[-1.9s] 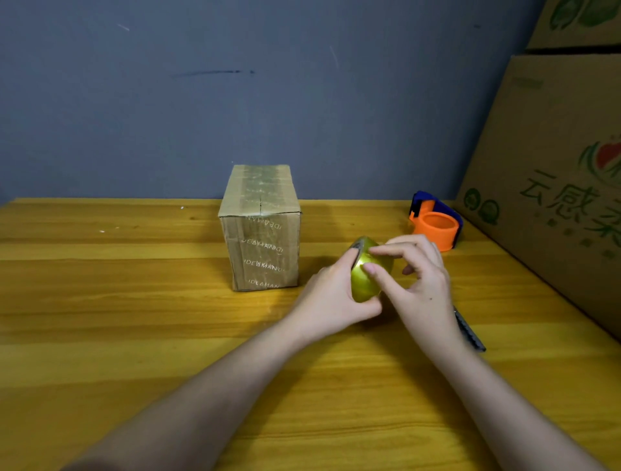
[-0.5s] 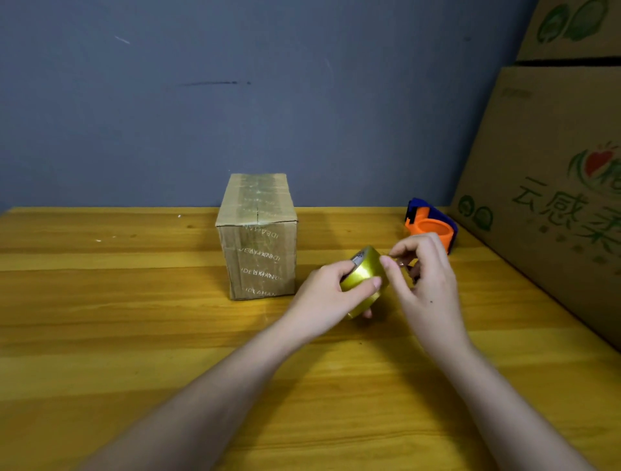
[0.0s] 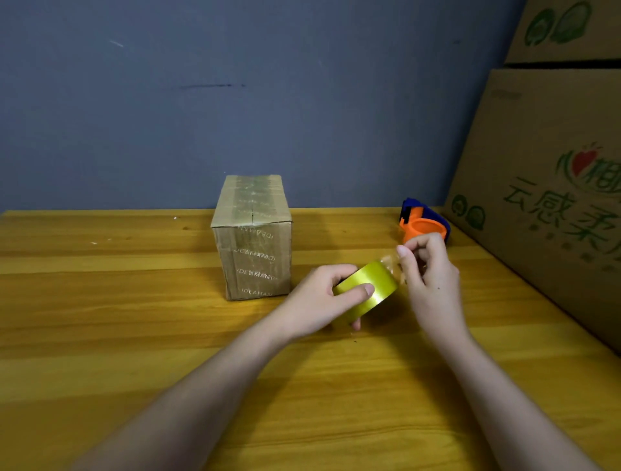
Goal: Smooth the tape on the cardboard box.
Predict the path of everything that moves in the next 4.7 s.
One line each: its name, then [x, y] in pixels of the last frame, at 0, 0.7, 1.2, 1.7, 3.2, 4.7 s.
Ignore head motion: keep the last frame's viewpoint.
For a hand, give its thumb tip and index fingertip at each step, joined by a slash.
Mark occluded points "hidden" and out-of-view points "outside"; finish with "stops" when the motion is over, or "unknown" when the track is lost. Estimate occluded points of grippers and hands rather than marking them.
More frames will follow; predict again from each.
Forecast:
yellowish roll of clear packing tape: [367, 288] [361, 283] [354, 291] [340, 301] [332, 328] [331, 327]
left hand: [375, 286]/[370, 295] [377, 274]/[361, 290] [368, 262]/[365, 281] [359, 278]/[352, 289] [342, 213]/[339, 216] [328, 193]/[330, 218]
right hand: [398, 246]/[402, 249] [402, 241]/[408, 241] [386, 204]/[394, 205] [369, 198]/[378, 197] [336, 199]/[347, 191] [367, 216]/[369, 216]

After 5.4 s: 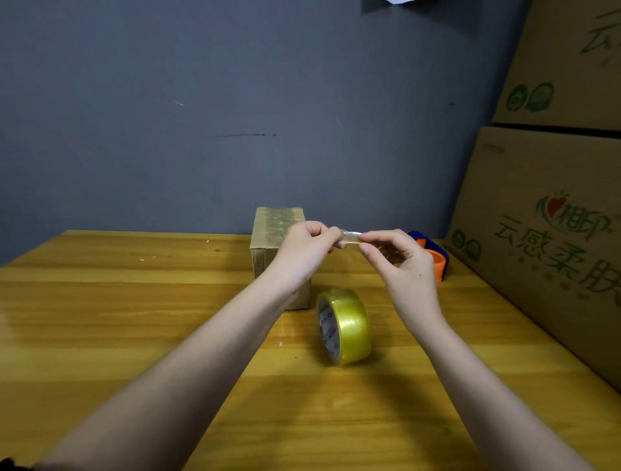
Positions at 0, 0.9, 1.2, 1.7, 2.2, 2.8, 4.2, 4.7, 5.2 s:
yellowish roll of clear packing tape: [343, 326] [343, 327] [343, 327] [344, 327] [343, 327] [342, 325] [339, 300] stops
left hand: [341, 230]/[347, 245] [343, 230]/[337, 253] [341, 233]/[337, 228] [343, 242]/[343, 246] [349, 240]/[345, 248] [337, 305]/[342, 323] [347, 297]/[343, 307] [347, 305]/[348, 307] [349, 306]/[342, 310]
right hand: [362, 244]/[360, 235] [359, 244]/[356, 242] [360, 243]/[358, 243] [361, 242]/[357, 241] [351, 247]/[350, 247] [348, 243]/[348, 246] [356, 261]/[352, 267] [350, 269]/[346, 274] [367, 278]/[365, 277]

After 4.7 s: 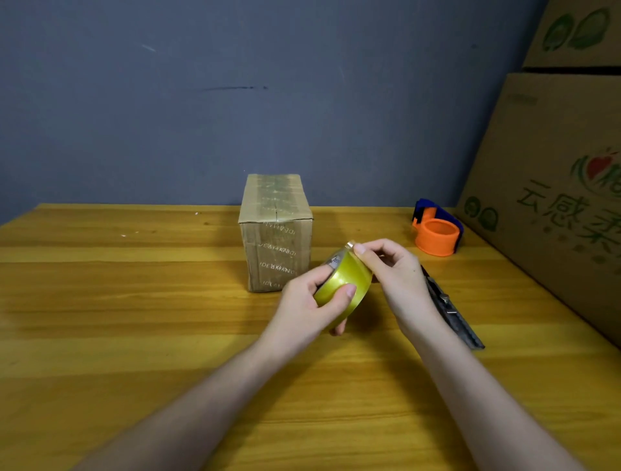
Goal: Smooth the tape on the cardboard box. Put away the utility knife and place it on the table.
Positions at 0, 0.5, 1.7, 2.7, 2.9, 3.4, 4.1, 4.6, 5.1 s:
yellowish roll of clear packing tape: [343, 285] [346, 286] [361, 323] [371, 335] [361, 309] [373, 241] [381, 226] [384, 231] [382, 238]
left hand: [353, 287]/[355, 290] [356, 289]/[348, 292] [382, 365]/[365, 328] [388, 386]/[373, 351] [394, 344]/[375, 311] [391, 263]/[389, 238] [383, 240]/[388, 225] [395, 252]/[394, 226] [433, 296]/[440, 284]
right hand: [356, 245]/[351, 250] [375, 253]/[373, 252] [360, 252]/[325, 285] [365, 247]/[338, 282] [396, 233]/[373, 246] [391, 233]/[393, 220] [408, 237]/[409, 218] [414, 244]/[411, 227] [451, 277]/[445, 279]

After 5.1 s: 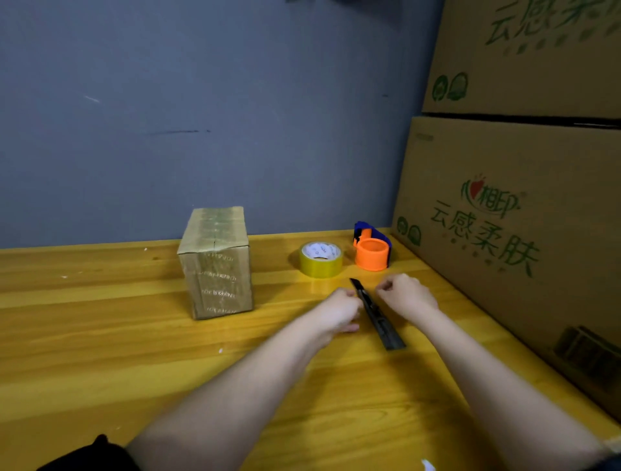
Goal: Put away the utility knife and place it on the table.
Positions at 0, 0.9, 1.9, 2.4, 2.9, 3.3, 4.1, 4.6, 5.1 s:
black and silver utility knife: [376, 314] [362, 298] [298, 278] [297, 283] [289, 283] [295, 279] [292, 282] stops
left hand: [361, 306]/[367, 294] [359, 292]/[353, 281] [295, 286]/[310, 294] [299, 295]/[305, 305] [295, 297]/[306, 288] [298, 296]/[307, 309] [297, 313]/[307, 306] [296, 321]/[309, 309] [296, 309]/[293, 296]
right hand: [378, 288]/[375, 290] [350, 292]/[358, 289] [290, 272]/[277, 277] [287, 275]/[275, 278] [280, 284]/[272, 278] [287, 278]/[279, 276] [277, 296]/[274, 269] [275, 304]/[272, 274] [290, 286]/[282, 282]

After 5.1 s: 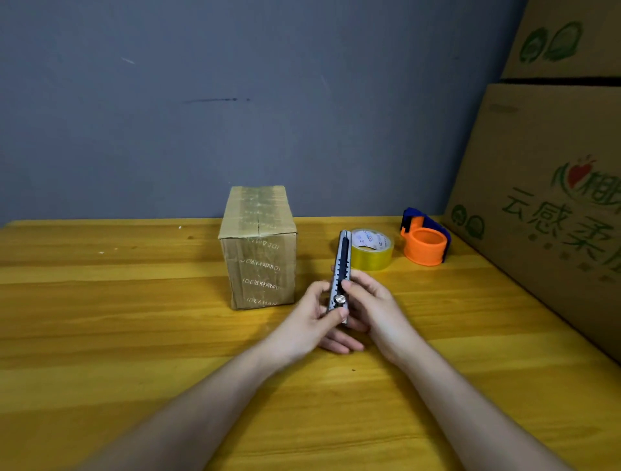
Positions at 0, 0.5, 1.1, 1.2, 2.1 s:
black and silver utility knife: [341, 276] [342, 272] [331, 263] [330, 263] [324, 257]
left hand: [348, 308]/[344, 293] [343, 300]/[333, 267] [335, 284]/[326, 276] [334, 283]/[325, 276] [337, 282]/[333, 283]
right hand: [340, 281]/[331, 276] [340, 274]/[335, 276] [327, 267]/[329, 273] [328, 269]/[329, 275] [357, 281]/[358, 288]

